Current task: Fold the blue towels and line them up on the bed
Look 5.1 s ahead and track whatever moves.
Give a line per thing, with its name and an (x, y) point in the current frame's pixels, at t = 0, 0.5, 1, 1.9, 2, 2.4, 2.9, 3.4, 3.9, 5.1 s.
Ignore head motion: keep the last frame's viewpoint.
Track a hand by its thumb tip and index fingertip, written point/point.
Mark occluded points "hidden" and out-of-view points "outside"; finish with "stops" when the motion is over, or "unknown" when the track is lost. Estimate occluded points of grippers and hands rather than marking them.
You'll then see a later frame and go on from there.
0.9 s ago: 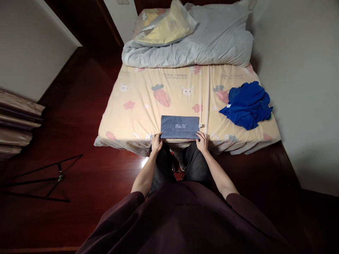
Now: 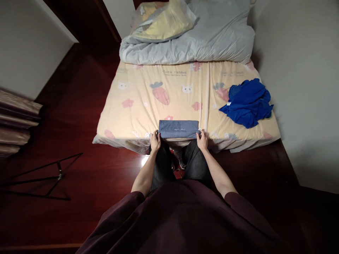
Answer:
gray-blue towel: (179, 129) (179, 129) (179, 130) (178, 131) (178, 132) (178, 134) (177, 132) (175, 132) (177, 132) (123, 96)
left hand: (159, 133)/(158, 130) (160, 134)/(159, 131) (162, 137)/(166, 132) (159, 134)/(158, 131) (159, 133)/(158, 131) (158, 130)/(159, 129) (159, 127)/(160, 126) (171, 140)/(170, 140) (173, 124)/(173, 127) (116, 91)/(112, 88)
right hand: (197, 133)/(198, 131) (198, 134)/(199, 131) (196, 136)/(192, 132) (195, 135)/(194, 132) (195, 134)/(195, 131) (196, 132)/(196, 131) (194, 131)/(194, 133) (183, 130)/(183, 125) (183, 131)/(182, 127) (112, 103)/(117, 100)

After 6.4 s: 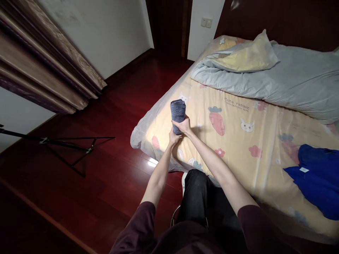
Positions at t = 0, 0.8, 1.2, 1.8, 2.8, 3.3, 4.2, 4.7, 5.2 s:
bright blue towel: (319, 176) (319, 176) (319, 176) (326, 178) (269, 197) (245, 202) (250, 214) (233, 227) (189, 220)
left hand: (182, 135)/(178, 127) (181, 138)/(163, 124) (186, 192)/(186, 185) (206, 209)/(208, 209) outside/(288, 232) outside outside outside outside
right hand: (171, 120)/(177, 116) (179, 122)/(192, 107) (222, 182)/(227, 177) (328, 208)/(335, 202) outside/(291, 253) outside outside outside outside

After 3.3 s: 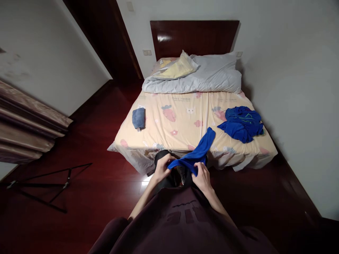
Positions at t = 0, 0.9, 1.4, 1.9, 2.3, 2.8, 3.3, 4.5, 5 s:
bright blue towel: (195, 154) (191, 160) (182, 170) (147, 168) (148, 168) (161, 157) (169, 145) (174, 113) (176, 123)
left hand: (174, 163)/(177, 162) (185, 181)/(188, 169) (156, 167)/(165, 160) (92, 148)/(103, 144) (95, 137)/(103, 137) (106, 130)/(106, 127) (113, 147)/(113, 145) (140, 122)/(143, 123) (147, 144)/(151, 142)
right hand: (194, 172)/(193, 169) (183, 170)/(184, 174) (184, 175)/(183, 175) (196, 196)/(201, 195) (206, 191)/(209, 191) (223, 152)/(222, 153) (240, 153)/(242, 154) (220, 126)/(220, 126) (215, 141)/(213, 141)

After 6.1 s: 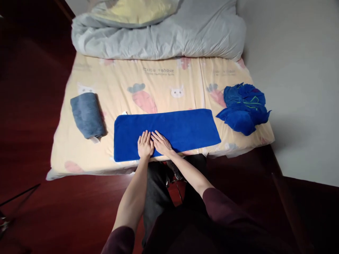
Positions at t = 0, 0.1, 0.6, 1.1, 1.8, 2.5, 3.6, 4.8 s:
bright blue towel: (167, 133) (168, 134) (167, 135) (172, 130) (175, 130) (178, 130) (162, 133) (167, 131)
left hand: (152, 141)/(151, 132) (152, 141)/(151, 132) (152, 140)/(150, 132) (194, 139)/(193, 130) (138, 137)/(129, 130) (135, 124)/(130, 117) (141, 129)/(134, 121) (126, 158)/(120, 149)
right hand: (155, 143)/(150, 136) (158, 142)/(154, 134) (206, 132)/(208, 124) (208, 132)/(209, 124) (208, 132)/(209, 124) (208, 134)/(209, 124) (185, 119)/(185, 111) (212, 143)/(212, 135)

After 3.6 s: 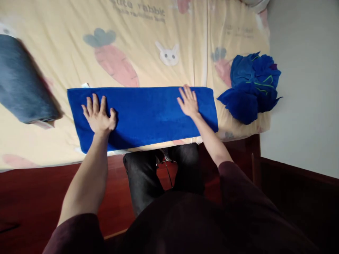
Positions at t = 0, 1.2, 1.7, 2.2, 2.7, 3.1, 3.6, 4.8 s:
bright blue towel: (148, 116) (155, 115) (159, 118) stops
left hand: (116, 110)/(105, 97) (100, 149)/(88, 137) (136, 180)/(134, 168) (155, 174)/(145, 163) (168, 165)/(172, 160) (163, 146)/(168, 141) (163, 145)/(168, 138) (165, 142)/(165, 138)
right hand: (179, 99)/(180, 87) (209, 131)/(209, 121) (198, 162)/(192, 152) (186, 172)/(188, 158) (168, 138)/(165, 137) (158, 123)/(156, 125) (157, 91)/(151, 86) (152, 89)/(152, 88)

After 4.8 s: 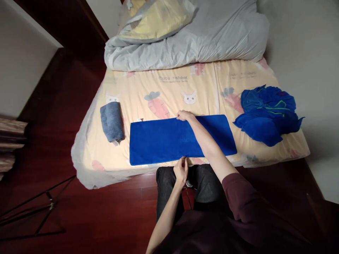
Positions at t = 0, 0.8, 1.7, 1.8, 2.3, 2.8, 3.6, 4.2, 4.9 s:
bright blue towel: (182, 139) (182, 140) (175, 152) (175, 156) (184, 198) (191, 184) (176, 111) (179, 136) (180, 139)
left hand: (185, 159)/(185, 157) (183, 162)/(181, 160) (32, 121)/(22, 97) outside unknown
right hand: (177, 120)/(177, 119) (178, 115)/(177, 112) (265, 97)/(259, 72) (296, 92)/(281, 66) unknown

